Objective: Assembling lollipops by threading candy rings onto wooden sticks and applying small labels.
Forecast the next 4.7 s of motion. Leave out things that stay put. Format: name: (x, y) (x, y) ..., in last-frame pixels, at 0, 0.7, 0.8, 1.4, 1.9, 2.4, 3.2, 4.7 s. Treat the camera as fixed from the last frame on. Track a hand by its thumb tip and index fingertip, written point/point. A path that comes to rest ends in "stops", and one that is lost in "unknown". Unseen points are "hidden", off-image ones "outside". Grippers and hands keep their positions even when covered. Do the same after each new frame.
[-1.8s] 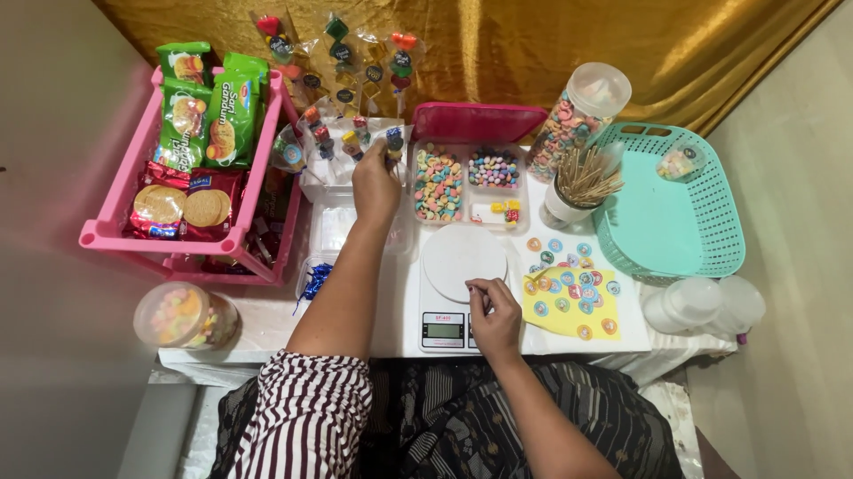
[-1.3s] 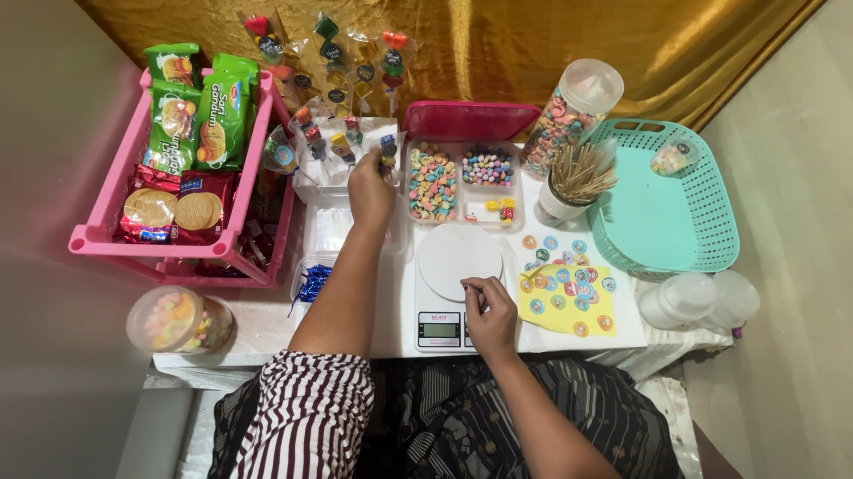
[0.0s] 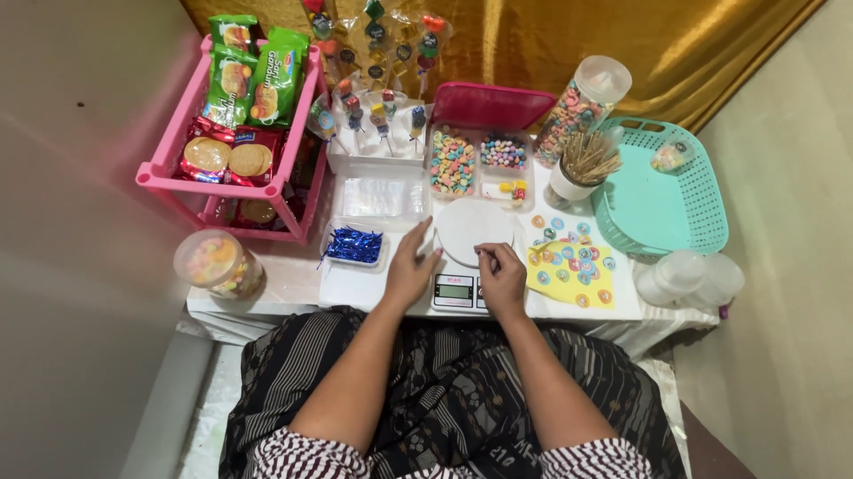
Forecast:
wooden stick: hidden (583, 176) (582, 176) (637, 174) (541, 246) (495, 243) (538, 227) (471, 246)
red cube candy: (520, 194) (520, 194) (520, 194) (520, 194) (520, 194) (520, 194) (520, 194) (441, 234)
left hand: (439, 250)/(428, 218) (422, 243)/(406, 219) (421, 242)/(407, 220) (418, 238)/(416, 220) (462, 249)/(470, 240) (482, 215)/(490, 216) (513, 195)/(514, 186) (439, 236)/(439, 227)
right hand: (482, 255)/(475, 251) (577, 182)/(577, 170) (581, 180)/(579, 171) (665, 178)/(669, 170) (553, 258)/(557, 246) (511, 263)/(505, 258) (551, 253)/(544, 248) (493, 267)/(486, 262)

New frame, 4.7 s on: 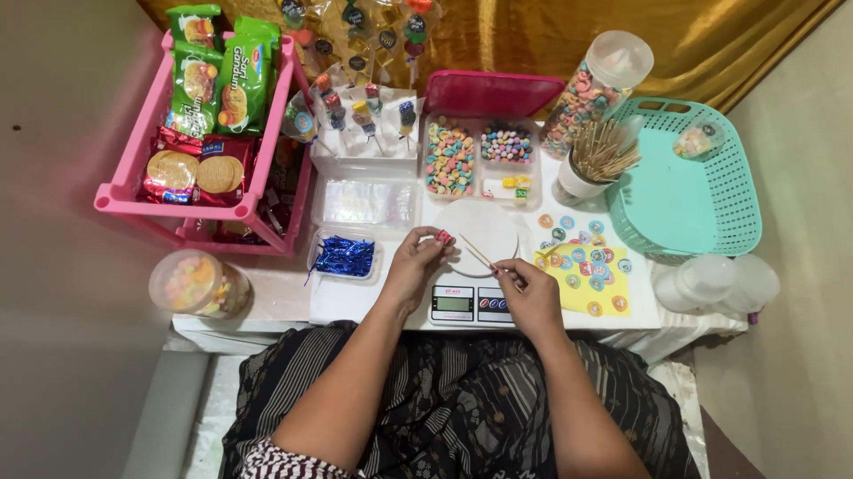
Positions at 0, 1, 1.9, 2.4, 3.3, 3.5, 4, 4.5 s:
red cube candy: (445, 238) (450, 235) (468, 248) stops
left hand: (442, 241)/(443, 230) (451, 240)/(445, 232) (467, 253)/(458, 247) (466, 251)/(468, 252) stops
right hand: (502, 276)/(495, 271) (492, 281)/(484, 275) (491, 281)/(485, 276) (489, 282)/(483, 276) (487, 282)/(481, 276) (488, 282)/(482, 275) (489, 278)/(483, 272) (484, 283)/(477, 272)

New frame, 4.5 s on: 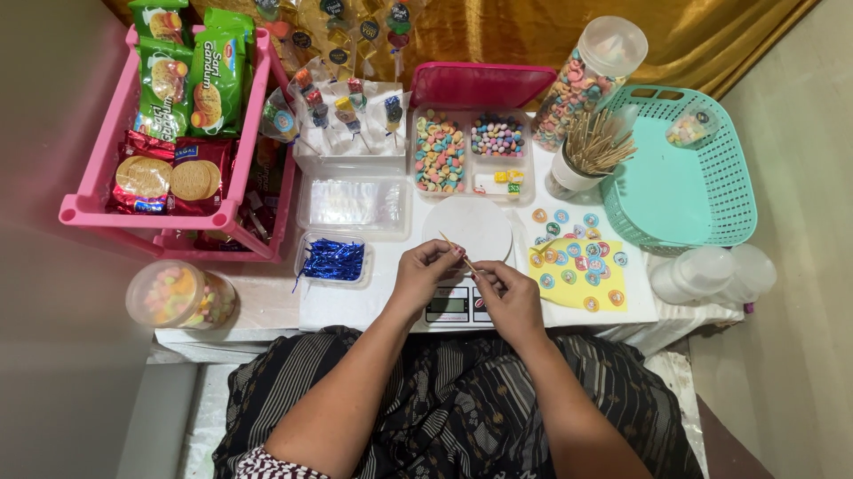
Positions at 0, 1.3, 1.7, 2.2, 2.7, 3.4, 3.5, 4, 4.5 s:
wooden stick: (464, 258) (472, 263) (472, 265) (479, 264) (499, 254) (546, 234) (547, 233) (533, 240) (476, 262)
red cube candy: (458, 250) (455, 245) (458, 249) (468, 250) (490, 242) (540, 225) (541, 223) (527, 230) (467, 254)
yellow cube candy: hidden hidden hidden hidden hidden hidden hidden (504, 188) (433, 241)
left hand: (460, 252)/(461, 254) (456, 247)/(457, 249) (461, 254)/(461, 255) (465, 256)/(462, 257) (454, 237)/(466, 237) (519, 182)/(517, 171) (517, 185)/(514, 173) (508, 198)/(505, 181) (431, 249)/(424, 231)
right hand: (477, 280)/(469, 270) (485, 279)/(477, 267) (481, 280)/(471, 248) (487, 276)/(472, 249) (513, 269)/(498, 242) (556, 256)/(549, 225) (557, 256)/(550, 224) (546, 261)/(536, 231) (490, 278)/(474, 251)

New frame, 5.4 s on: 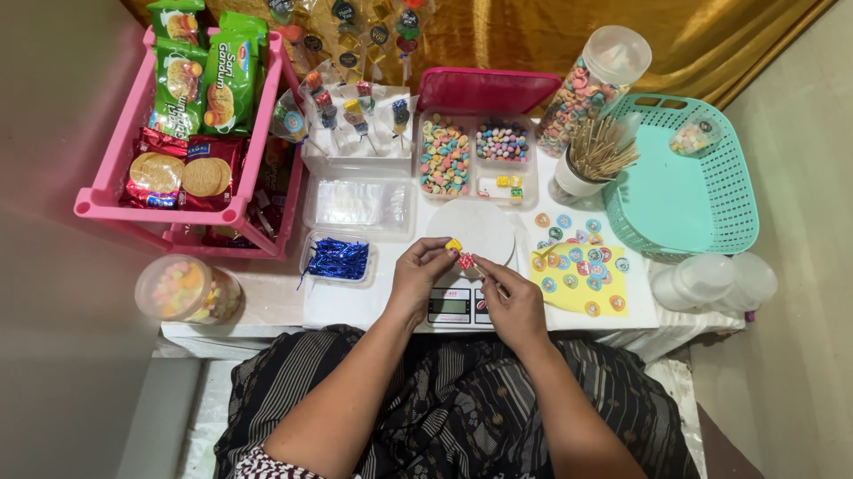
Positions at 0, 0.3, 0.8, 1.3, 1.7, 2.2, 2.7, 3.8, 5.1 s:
wooden stick: (476, 270) (477, 270) (477, 270) (479, 272) (482, 273) (484, 275) (497, 269) (559, 248) (484, 274)
red cube candy: (465, 261) (469, 259) (469, 262) (472, 265) (474, 265) (477, 269) (490, 264) (557, 242) (480, 270)
yellow cube candy: (453, 246) (456, 245) (461, 250) (466, 253) (464, 253) (468, 256) (479, 253) (550, 230) (470, 261)
green cube candy: (516, 192) (516, 192) (516, 192) (516, 192) (516, 192) (516, 192) (516, 192) hidden (454, 244)
left hand: (457, 253)/(450, 241) (457, 251)/(450, 242) (458, 253)/(455, 247) (465, 258)/(456, 250) (467, 260)/(463, 256) (469, 262)/(467, 263) (467, 257)/(473, 259) (523, 194)/(519, 188) (454, 251)/(450, 237)
right hand: (487, 284)/(469, 258) (490, 282)/(473, 255) (490, 281)/(474, 256) (489, 282)/(476, 261) (488, 281)/(477, 258) (489, 282)/(475, 255) (503, 276)/(488, 249) (565, 260)/(559, 229) (494, 283)/(476, 258)

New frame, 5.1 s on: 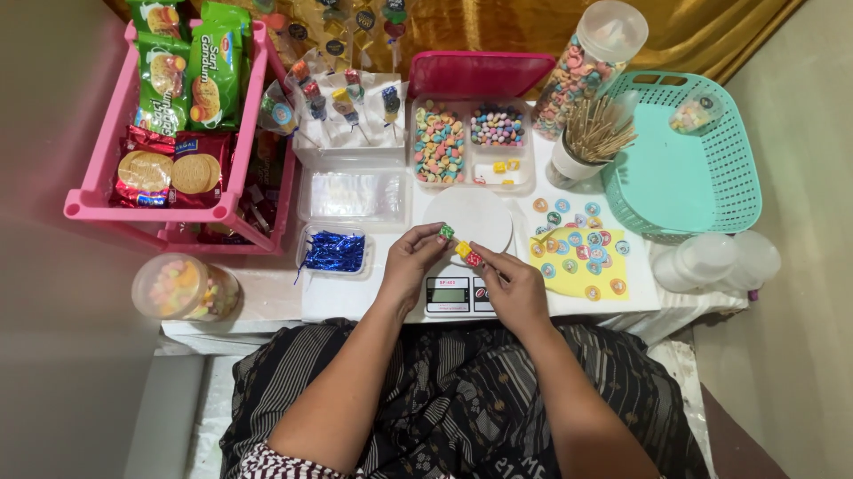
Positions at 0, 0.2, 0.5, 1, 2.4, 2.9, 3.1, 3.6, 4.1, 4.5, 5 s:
wooden stick: (477, 262) (477, 263) (478, 263) (481, 266) (484, 265) (489, 261) (489, 260) (486, 259) (485, 257) (484, 257) (489, 250)
red cube candy: (473, 258) (472, 259) (474, 259) (477, 261) (480, 262) (482, 255) (480, 252) (477, 251) (476, 250) (475, 248) (482, 240)
yellow cube candy: (462, 249) (461, 249) (463, 249) (467, 251) (470, 252) (472, 243) (470, 240) (469, 238) (468, 238) (467, 236) (475, 229)
green cube candy: (446, 233) (451, 236) (455, 238) (459, 240) (462, 243) (465, 235) hidden hidden hidden hidden (468, 220)
left hand: (447, 239)/(443, 225) (451, 243)/(448, 228) (455, 246)/(452, 231) (460, 249)/(455, 234) (456, 253)/(449, 235) (468, 264)/(476, 247) (468, 263)/(475, 243) (467, 262)/(474, 240) (467, 262)/(473, 239) (468, 262)/(472, 237) (464, 257)/(469, 232)
right hand: (487, 271)/(468, 246) (488, 270)/(467, 244) (487, 270)/(468, 245) (488, 270)/(470, 243) (491, 270)/(470, 240) (507, 271)/(497, 244) (508, 273)/(497, 257) (498, 273)/(485, 259) (499, 273)/(483, 259) (497, 271)/(484, 258) (499, 266)/(488, 254)

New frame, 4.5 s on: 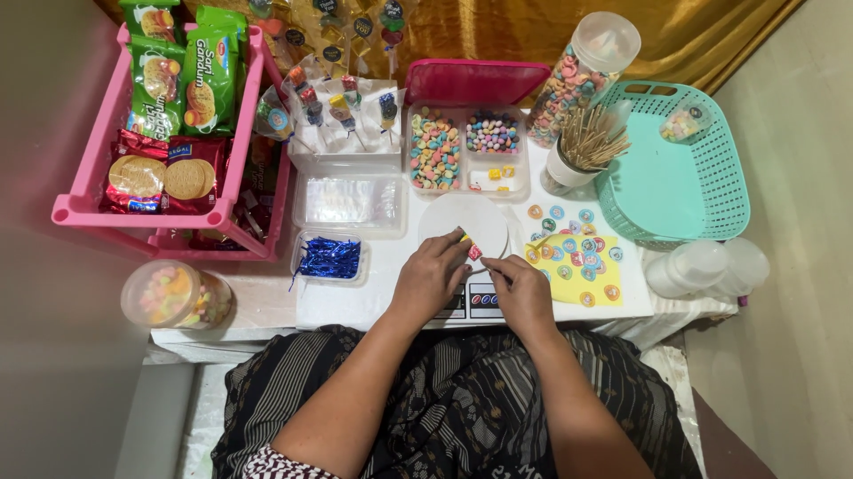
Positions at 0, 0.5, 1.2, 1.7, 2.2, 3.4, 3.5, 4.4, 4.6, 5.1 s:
wooden stick: (482, 262) (487, 255) (499, 254) stops
red cube candy: (475, 253) (480, 245) (491, 243) stops
yellow cube candy: (467, 241) (474, 235) (484, 232) stops
wooden stick: hidden hidden hidden (616, 146) (625, 243) (562, 208) (561, 209) (466, 255) stops
yellow cube candy: (508, 172) (508, 172) (508, 172) (508, 172) (508, 172) hidden hidden (418, 234) (422, 230) (427, 227)
left hand: (467, 267)/(471, 243) (463, 262)/(468, 237) (461, 250)/(467, 252) (459, 248)/(468, 243) (456, 249)/(469, 235) (520, 175)/(523, 166) (525, 179)/(529, 170) (421, 234)/(413, 214) (419, 232)/(417, 215) (426, 230)/(422, 217)
right hand: (496, 276)/(483, 263) (498, 271)/(487, 259) (589, 175)/(597, 155) (629, 143)/(630, 134) (644, 245)/(660, 242) (570, 254)/(564, 244) (570, 253)/(563, 245) (506, 291)/(492, 278) stops

